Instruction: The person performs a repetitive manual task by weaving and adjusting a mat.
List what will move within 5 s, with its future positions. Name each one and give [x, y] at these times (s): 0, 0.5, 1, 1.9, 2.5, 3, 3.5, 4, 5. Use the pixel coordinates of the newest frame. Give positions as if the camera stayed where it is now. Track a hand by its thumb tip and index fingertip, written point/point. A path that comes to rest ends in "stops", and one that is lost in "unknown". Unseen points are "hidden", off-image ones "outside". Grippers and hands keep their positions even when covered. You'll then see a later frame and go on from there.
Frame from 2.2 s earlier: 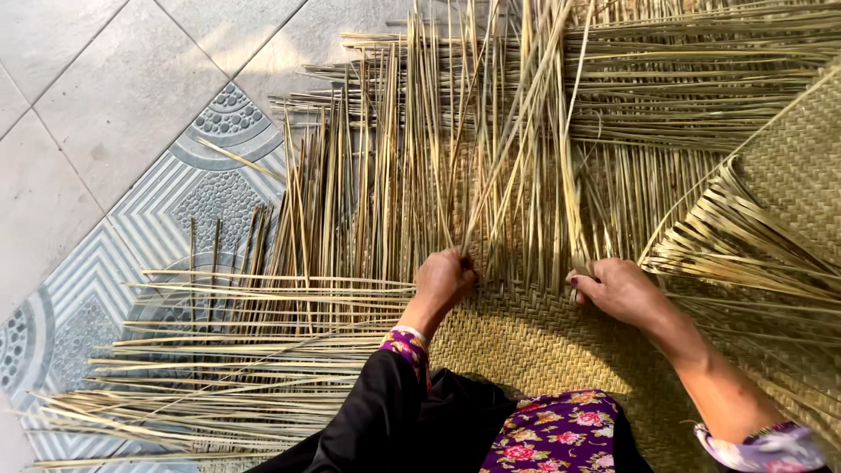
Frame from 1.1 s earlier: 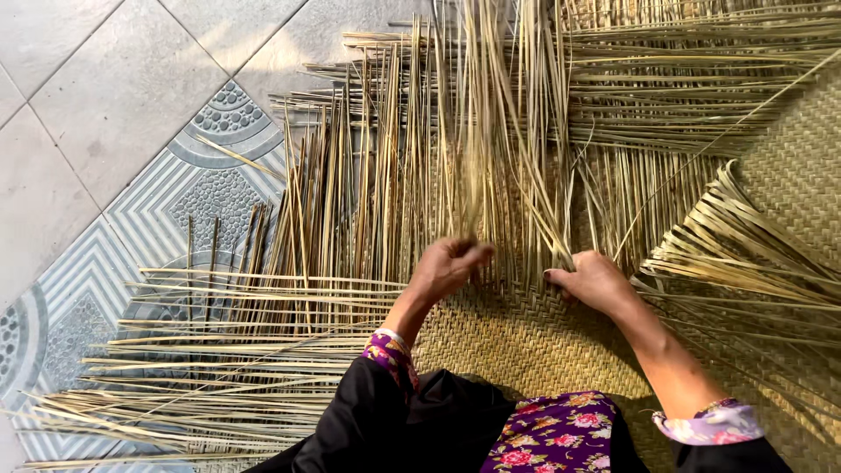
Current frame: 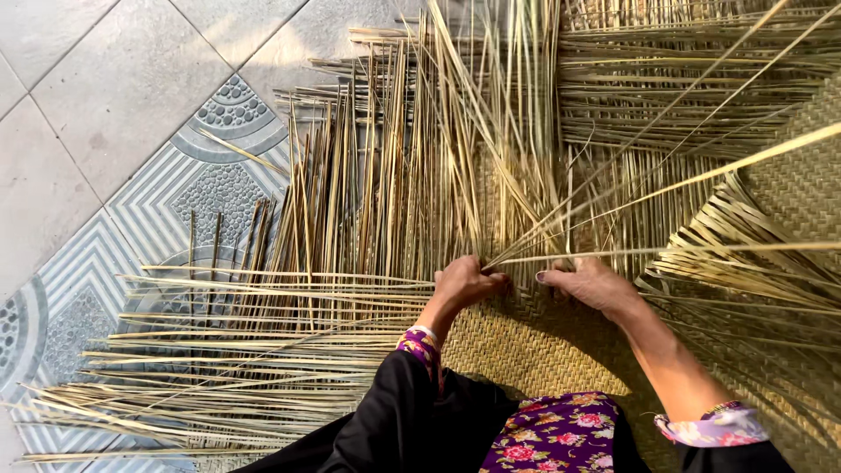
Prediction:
bunch of dried reed strands: [519, 171] [524, 175] [505, 182] [596, 143] [640, 153] [538, 155] stops
left hand: [502, 283]/[495, 290] [502, 290]/[499, 279] [499, 292]/[491, 294] [571, 228]/[584, 233] [463, 241]/[460, 232] [395, 257]/[398, 240] [456, 272]/[466, 266] [451, 279]/[460, 272] [461, 284]/[465, 272]
right hand: [541, 279]/[557, 290] [531, 285]/[531, 281] [529, 281]/[535, 289] [599, 181]/[599, 200] [711, 24]/[730, 33] [545, 312]/[549, 279] [603, 323]/[605, 310] [593, 339]/[589, 328] [611, 297]/[617, 303]

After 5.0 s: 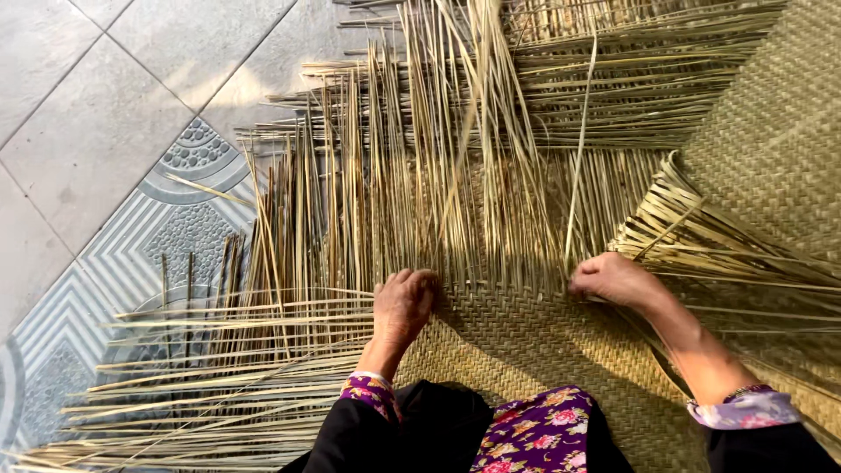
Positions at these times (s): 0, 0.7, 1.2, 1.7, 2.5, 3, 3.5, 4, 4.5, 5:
bunch of dried reed strands: [486, 164] [489, 165] [499, 165] [507, 166] [485, 158] [500, 164] [505, 166] [494, 171] [509, 172] [487, 179]
left hand: [428, 293]/[431, 281] [439, 284]/[435, 292] [443, 287]/[433, 299] [453, 284]/[450, 281] [454, 261]/[457, 261] [471, 289]/[463, 291] [468, 288]/[462, 295] [472, 268]/[470, 279] [488, 289]/[477, 292] [490, 294]/[485, 295]
right hand: [571, 288]/[577, 293] [566, 290]/[573, 288] [566, 291]/[563, 296] [551, 290]/[555, 298] [552, 283]/[566, 291] [529, 276]/[533, 286] [527, 274]/[546, 288] [520, 278]/[532, 293] [505, 288]/[530, 276] [498, 274]/[517, 287]

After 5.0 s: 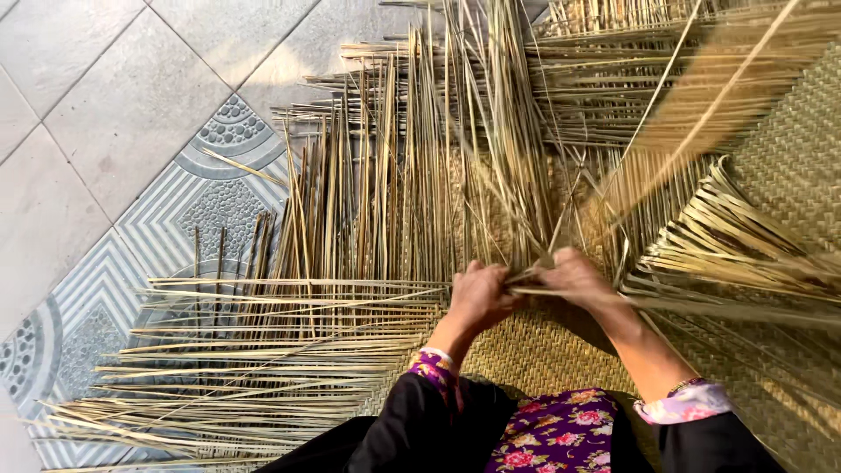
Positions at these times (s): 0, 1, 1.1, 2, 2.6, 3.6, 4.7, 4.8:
bunch of dried reed strands: [526, 177] [579, 152] [581, 156] [518, 159] [518, 159] [518, 159] [507, 167] [509, 167]
left hand: [520, 294]/[514, 294] [550, 244]/[551, 254] [505, 256]/[507, 252] [342, 257]/[331, 242] [456, 276]/[459, 277] [464, 270]/[460, 283] [476, 271]/[469, 272] [475, 267]/[471, 271]
right hand: [527, 274]/[544, 289] [560, 171]/[548, 173] [578, 174]/[571, 170] [561, 272]/[565, 248] [617, 317]/[613, 314] [558, 328]/[563, 329] [587, 290]/[587, 293] [588, 291]/[589, 295]

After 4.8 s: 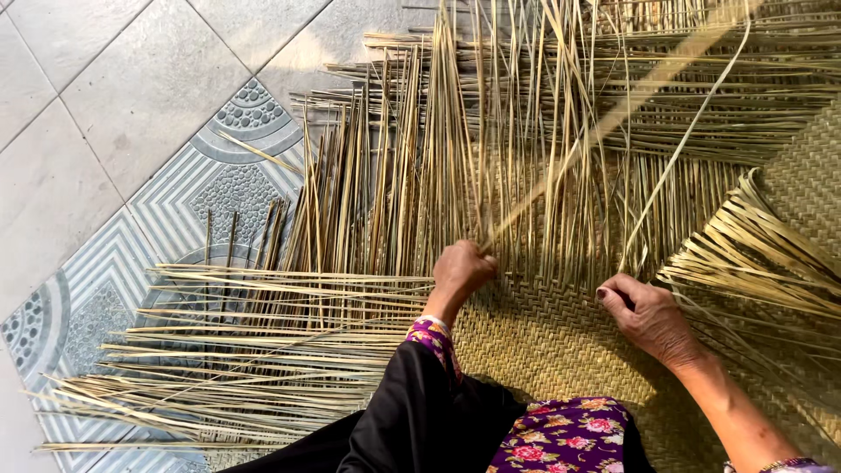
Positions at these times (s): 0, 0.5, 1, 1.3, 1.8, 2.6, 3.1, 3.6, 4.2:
bunch of dried reed strands: [532, 164] [535, 166] [554, 161] [546, 159] [568, 170] [575, 162] stops
left hand: [488, 265]/[483, 269] [482, 266]/[477, 278] [496, 272]/[488, 274] [497, 274]/[482, 262] [491, 280]/[484, 280] [501, 274]/[496, 276] [515, 274]/[501, 278] [518, 270]/[510, 278] [513, 277]/[510, 277]
right hand: [603, 295]/[604, 299] [577, 329]/[586, 343] [636, 283]/[631, 296] [620, 290]/[618, 289] [618, 286]/[632, 299] [600, 284]/[613, 297] [599, 290]/[599, 295] [585, 280]/[589, 287] [580, 287]/[580, 296]

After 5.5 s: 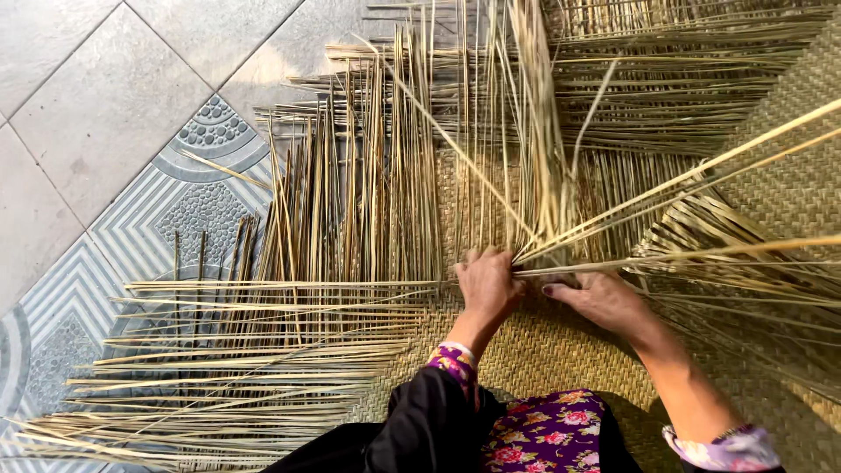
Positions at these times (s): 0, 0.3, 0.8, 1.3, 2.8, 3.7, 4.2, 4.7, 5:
bunch of dried reed strands: [549, 177] [538, 176] [540, 171] [563, 165] [519, 153] stops
left hand: [515, 285]/[510, 276] [526, 291]/[519, 286] [519, 277]/[513, 273] [545, 239]/[544, 252] [384, 264]/[348, 244] [434, 256]/[442, 256] [431, 264]/[440, 264] [441, 265]/[447, 263] [443, 283]/[452, 280]
right hand: [548, 283]/[560, 285] [549, 277]/[563, 279] [570, 241]/[570, 238] [566, 234]/[562, 228] [571, 271]/[566, 239] [582, 324]/[582, 307] [568, 299]/[562, 291] [578, 294]/[568, 282] [613, 275]/[602, 278]

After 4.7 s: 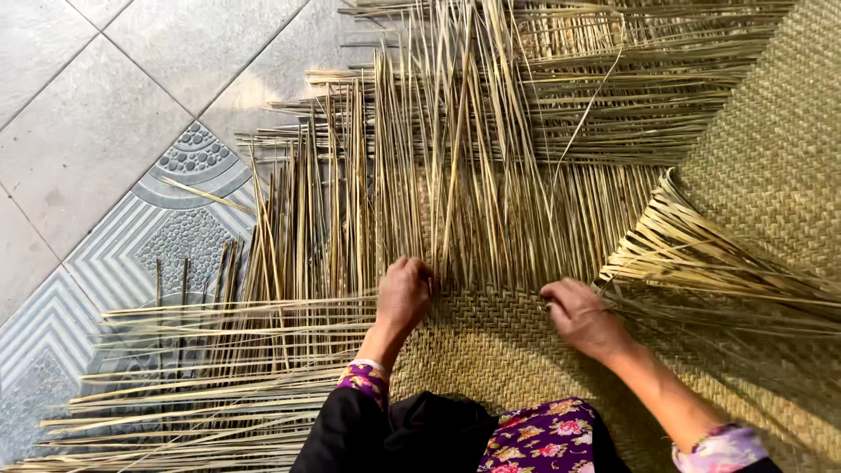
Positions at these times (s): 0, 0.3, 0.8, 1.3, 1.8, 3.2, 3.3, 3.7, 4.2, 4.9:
bunch of dried reed strands: [486, 171] [486, 171] [486, 171] [487, 180] [500, 184] [508, 184] [497, 185] [521, 175] [504, 184] [516, 185]
left hand: [422, 282]/[427, 280] [424, 300]/[433, 296] [430, 293]/[432, 293] [443, 295]/[436, 305] [448, 293]/[446, 291] [472, 290]/[459, 297] [474, 286]/[467, 293] [478, 288]/[463, 291] [486, 282]/[475, 289] [492, 288]/[480, 286]
right hand: [555, 304]/[545, 293] [587, 283]/[577, 287] [582, 287]/[585, 295] [570, 291]/[577, 301] [567, 288]/[581, 298] [547, 293]/[541, 293] [544, 290]/[546, 295] [534, 278]/[553, 287] [531, 284]/[539, 294] [512, 296]/[534, 288]

